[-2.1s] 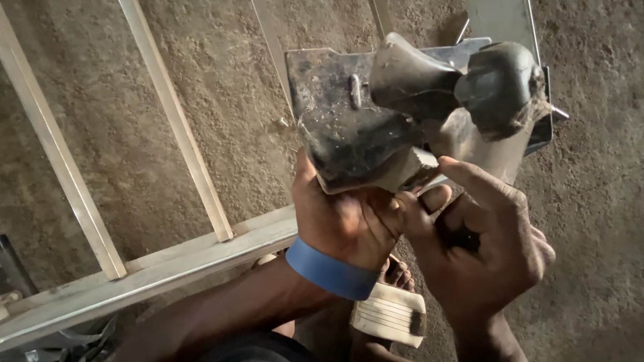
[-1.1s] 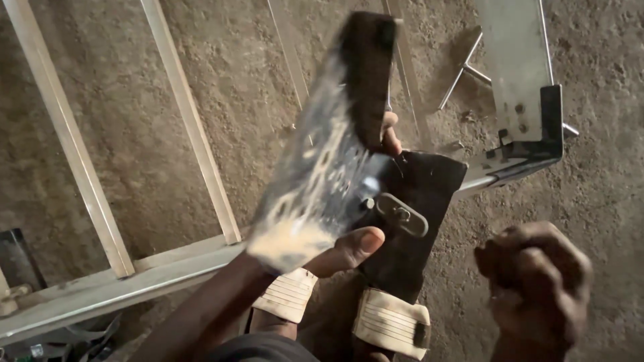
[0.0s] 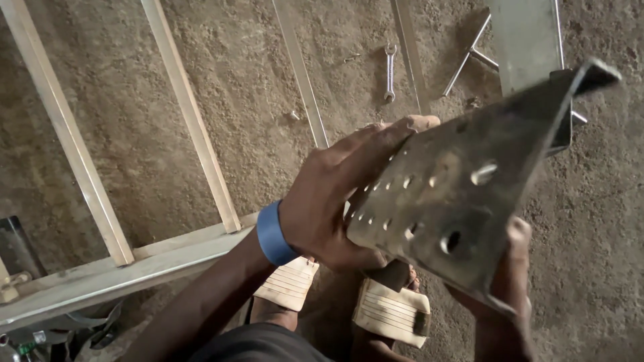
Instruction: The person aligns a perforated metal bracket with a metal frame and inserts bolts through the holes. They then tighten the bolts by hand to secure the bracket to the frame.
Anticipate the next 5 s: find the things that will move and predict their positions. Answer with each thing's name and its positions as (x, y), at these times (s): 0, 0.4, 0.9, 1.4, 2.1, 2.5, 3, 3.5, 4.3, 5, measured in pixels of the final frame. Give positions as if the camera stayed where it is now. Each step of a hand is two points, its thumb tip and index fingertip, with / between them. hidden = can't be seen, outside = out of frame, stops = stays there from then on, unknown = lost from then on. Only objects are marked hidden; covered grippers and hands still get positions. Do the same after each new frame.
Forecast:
perforated metal bracket: (453, 191) (400, 172) (375, 163) (298, 129) (337, 140) (391, 177) (340, 145) (341, 147) (320, 135) (314, 137)
small brass clamp strap: hidden (455, 258) (451, 250) (455, 254) (461, 260) (460, 260) (459, 260) (478, 265) hidden hidden
left hand: (389, 264)/(398, 125) (379, 238)/(379, 115) (366, 195)/(373, 113) (302, 153)/(342, 91) (348, 185)/(346, 149) (386, 228)/(400, 141) (343, 189)/(351, 138) (342, 173)/(371, 108) (263, 93)/(339, 81) (275, 97)/(344, 77)
right hand: (491, 221)/(461, 216) (457, 211)/(465, 204) (438, 214)/(440, 202) (385, 237)/(396, 176) (459, 216)/(464, 200) (400, 232)/(405, 214) (470, 211)/(464, 200) (503, 212)/(477, 210) (378, 220)/(380, 186) (391, 242)/(376, 234)

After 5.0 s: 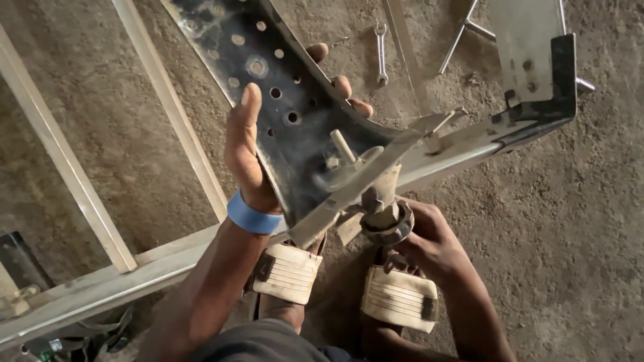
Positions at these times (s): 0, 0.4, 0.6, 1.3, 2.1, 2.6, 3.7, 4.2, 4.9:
perforated metal bracket: (297, 126) (313, 119) (333, 127) (468, 224) (450, 228) (437, 209) (448, 195) stops
small brass clamp strap: hidden hidden hidden hidden (480, 316) (484, 266) (419, 165) (390, 150) (407, 125)
left hand: (245, 87)/(318, 60) (301, 97)/(302, 52) (329, 102)/(314, 54) (496, 256)/(461, 143) (442, 237)/(424, 259) (437, 212)/(434, 223) (411, 189)/(406, 174) (394, 136)/(395, 132) (417, 109)/(417, 108)
right hand: (387, 229)/(373, 221) (413, 207)/(434, 173) (399, 217)/(416, 193) (501, 320)/(489, 307) (497, 279)/(479, 283) (504, 254)/(484, 254) (433, 190)/(441, 166) (440, 187)/(444, 173) (495, 195)/(496, 179)

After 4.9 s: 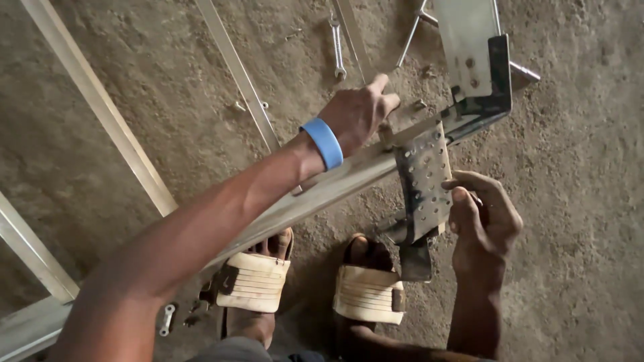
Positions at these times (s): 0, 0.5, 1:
small brass clamp strap: (375, 125) (381, 111) (377, 113)
left hand: (383, 108)/(383, 108) (377, 115)/(354, 128) (380, 109)/(378, 123)
right hand: (459, 190)/(459, 175) (489, 144)/(479, 142) (388, 113)/(380, 103)

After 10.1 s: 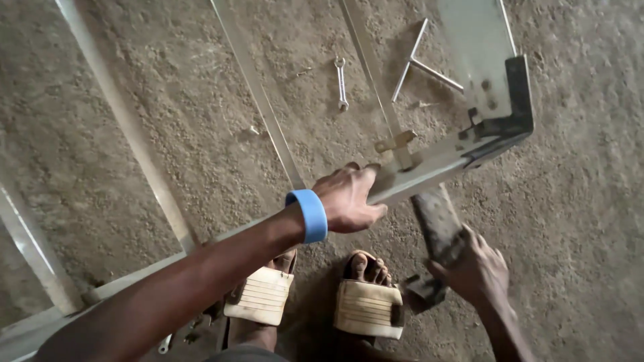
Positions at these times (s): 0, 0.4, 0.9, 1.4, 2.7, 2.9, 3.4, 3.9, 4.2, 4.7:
perforated metal bracket: (439, 231) (402, 209) (400, 201) (389, 175) (380, 161) (378, 161) (374, 158) (373, 157) (375, 157) (373, 153)
small brass clamp strap: (395, 142) (395, 142) (392, 147) stops
left hand: (381, 208)/(367, 186) (381, 213)/(369, 187) (381, 139)/(363, 159) (369, 139)/(370, 146) (357, 121)/(363, 139) (360, 126)/(361, 142) (369, 147)/(366, 138) (370, 148)/(372, 143) (379, 150)/(380, 144) (375, 151)/(380, 144)
right hand: (424, 265)/(467, 223) (392, 215)/(426, 180) (382, 215)/(417, 176) (388, 206)/(413, 178) (437, 194)/(426, 185) (435, 194)/(427, 188) (433, 190)/(423, 181) (433, 190)/(425, 184) (434, 191)/(423, 177) (452, 184)/(445, 183)

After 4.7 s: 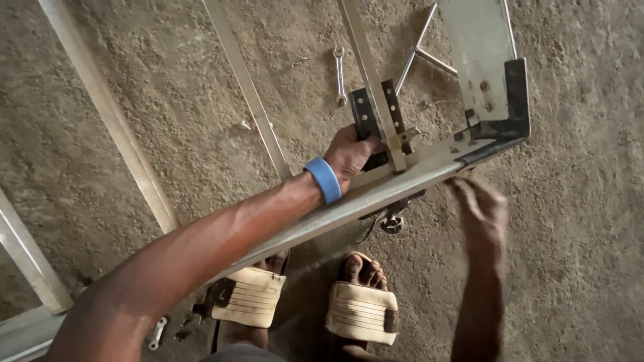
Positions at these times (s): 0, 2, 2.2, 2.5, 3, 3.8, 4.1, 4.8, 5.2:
left hand: (383, 144)/(388, 136) (329, 126)/(333, 118) (377, 125)/(381, 118) (402, 149)/(414, 141) (389, 148)/(394, 140) (389, 137)/(400, 137) (386, 135)/(398, 135) (385, 133)/(395, 143) (388, 136)/(395, 146)

